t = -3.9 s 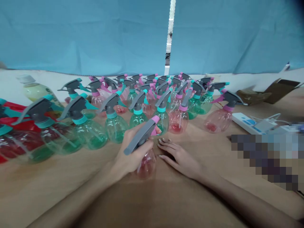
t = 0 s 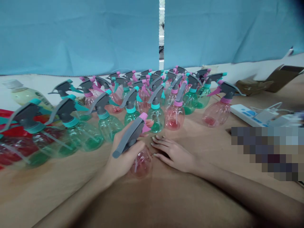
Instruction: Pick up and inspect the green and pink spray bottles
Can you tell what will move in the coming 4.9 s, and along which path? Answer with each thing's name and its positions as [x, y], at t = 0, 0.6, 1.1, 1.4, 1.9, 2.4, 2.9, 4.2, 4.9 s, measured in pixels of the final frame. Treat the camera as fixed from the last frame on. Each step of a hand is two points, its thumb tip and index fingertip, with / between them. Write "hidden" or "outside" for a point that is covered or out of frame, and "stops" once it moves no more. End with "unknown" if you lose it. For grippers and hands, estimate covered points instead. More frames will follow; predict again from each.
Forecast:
left hand: [141, 140]/[148, 134] [143, 140]/[149, 129] [143, 141]/[151, 131] [142, 141]/[151, 134] [141, 139]/[149, 134] [140, 139]/[145, 133] [142, 139]/[144, 137] [143, 139]/[150, 125] unknown

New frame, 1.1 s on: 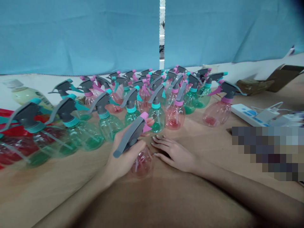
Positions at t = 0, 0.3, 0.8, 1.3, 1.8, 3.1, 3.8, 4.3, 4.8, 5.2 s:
pink spray bottle with grey head: [139, 150] [139, 150] [139, 150] [138, 150] [139, 150] [139, 150] [140, 152] [140, 153] [177, 141] [212, 126]
left hand: [143, 141]/[151, 130] [143, 141]/[152, 133] [141, 139]/[149, 133] [141, 139]/[146, 132] [143, 138]/[145, 137] [144, 139]/[151, 125] unknown

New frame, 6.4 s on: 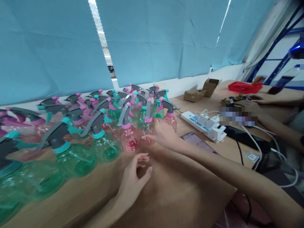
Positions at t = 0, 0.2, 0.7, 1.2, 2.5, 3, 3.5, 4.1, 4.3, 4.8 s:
pink spray bottle with grey head: [170, 118] [170, 118] [169, 120] [172, 130] [64, 225] [59, 221] [57, 224] [59, 221] [59, 220] [60, 218]
left hand: [149, 167]/[147, 157] [148, 166]/[146, 157] [151, 169]/[150, 160] [156, 172]/[155, 164] [63, 206]/[81, 177] [60, 203]/[68, 192] [59, 206]/[75, 189] unknown
right hand: [145, 134]/[151, 122] [149, 136]/[155, 122] [167, 122]/[172, 110] [166, 140]/[171, 126] [102, 220]/[96, 191] [112, 198]/[108, 184] stops

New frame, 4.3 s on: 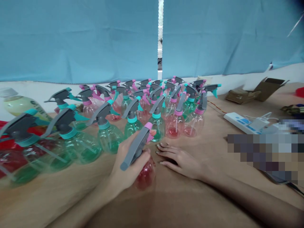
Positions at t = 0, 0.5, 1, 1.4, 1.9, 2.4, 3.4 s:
left hand: [147, 150]/[155, 138] [147, 149]/[155, 132] [149, 148]/[155, 133] [150, 146]/[154, 136] [148, 149]/[149, 148] [147, 149]/[153, 143] [148, 147]/[154, 135]

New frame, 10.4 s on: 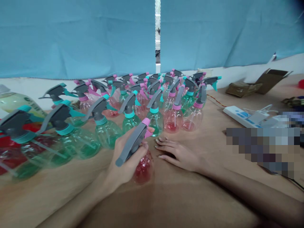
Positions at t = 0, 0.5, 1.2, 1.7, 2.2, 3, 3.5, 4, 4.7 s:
pink spray bottle with grey head: [141, 156] [139, 158] [138, 158] [145, 158] [202, 147] [226, 120] [218, 108] [216, 105] [218, 105]
left hand: [145, 144]/[147, 143] [143, 147]/[144, 146] [143, 146]/[151, 132] [147, 143]/[152, 141] [206, 136]/[207, 131] [217, 138]/[212, 122] [203, 143]/[204, 133] [202, 142]/[203, 133] [192, 142]/[194, 135]
right hand: [162, 159]/[154, 148] [161, 159]/[155, 148] [162, 159]/[154, 148] [161, 176]/[153, 151] [189, 171]/[186, 143] [219, 130]/[219, 116] [211, 116]/[213, 102] [209, 115]/[212, 99] [204, 161]/[199, 142]

